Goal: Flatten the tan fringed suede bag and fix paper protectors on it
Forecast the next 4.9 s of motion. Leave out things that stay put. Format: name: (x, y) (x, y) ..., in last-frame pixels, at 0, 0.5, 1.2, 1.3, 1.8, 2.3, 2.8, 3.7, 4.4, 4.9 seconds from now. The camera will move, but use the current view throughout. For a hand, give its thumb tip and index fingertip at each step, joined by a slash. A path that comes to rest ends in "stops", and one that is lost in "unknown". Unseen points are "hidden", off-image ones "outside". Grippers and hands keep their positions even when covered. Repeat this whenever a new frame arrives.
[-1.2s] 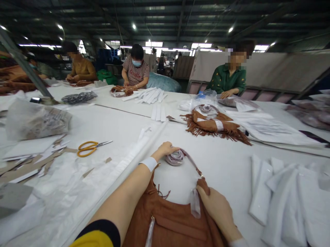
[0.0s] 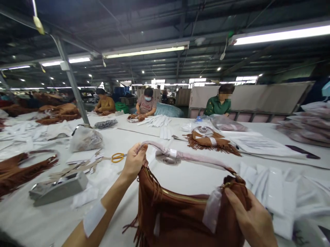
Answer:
tan fringed suede bag: (187, 223) outside (182, 207) (182, 203) (183, 196) stops
left hand: (148, 143)/(144, 151) (120, 154)/(115, 168) (163, 154)/(163, 158) (164, 153)/(164, 158) (163, 156)/(160, 154) (166, 217)/(163, 200) (165, 206)/(166, 202) (165, 220)/(169, 211) (175, 244)/(184, 236) (171, 240)/(173, 241)

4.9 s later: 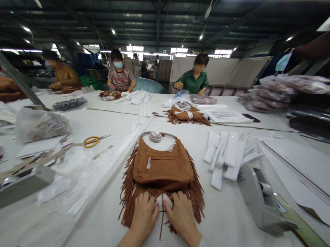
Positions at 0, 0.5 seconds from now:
left hand: (153, 203)/(155, 203) (145, 206)/(152, 204)
right hand: (167, 199)/(171, 200) (177, 207)/(172, 203)

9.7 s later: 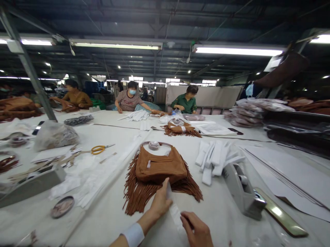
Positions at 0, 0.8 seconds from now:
white paper protector strip: (175, 211) (167, 195)
left hand: (168, 200)/(168, 180) (143, 190)/(146, 187)

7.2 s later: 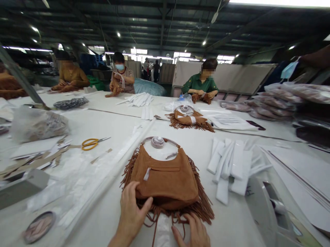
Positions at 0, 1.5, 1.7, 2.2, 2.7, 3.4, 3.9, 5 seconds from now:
left hand: (148, 193)/(139, 178) (140, 224)/(141, 207) (145, 223)/(148, 209) (144, 212)/(147, 209) (140, 206)/(143, 209) (149, 214)/(152, 215) (143, 211)/(145, 216) (170, 198)/(167, 193)

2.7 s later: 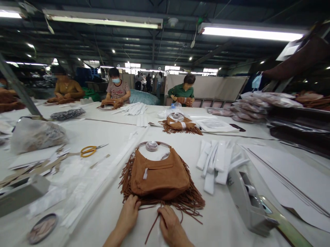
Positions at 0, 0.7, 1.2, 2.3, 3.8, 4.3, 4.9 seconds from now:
left hand: (139, 200)/(141, 204) (146, 207)/(149, 208) (141, 205)/(143, 210) (164, 189)/(161, 186) (177, 175)/(175, 177) (176, 174)/(176, 176) (178, 182)/(175, 180)
right hand: (165, 217)/(158, 214) (169, 202)/(169, 205) (178, 203)/(177, 204) (189, 181)/(187, 184) (185, 175)/(185, 180) (181, 177)/(183, 181) (188, 179)/(188, 184)

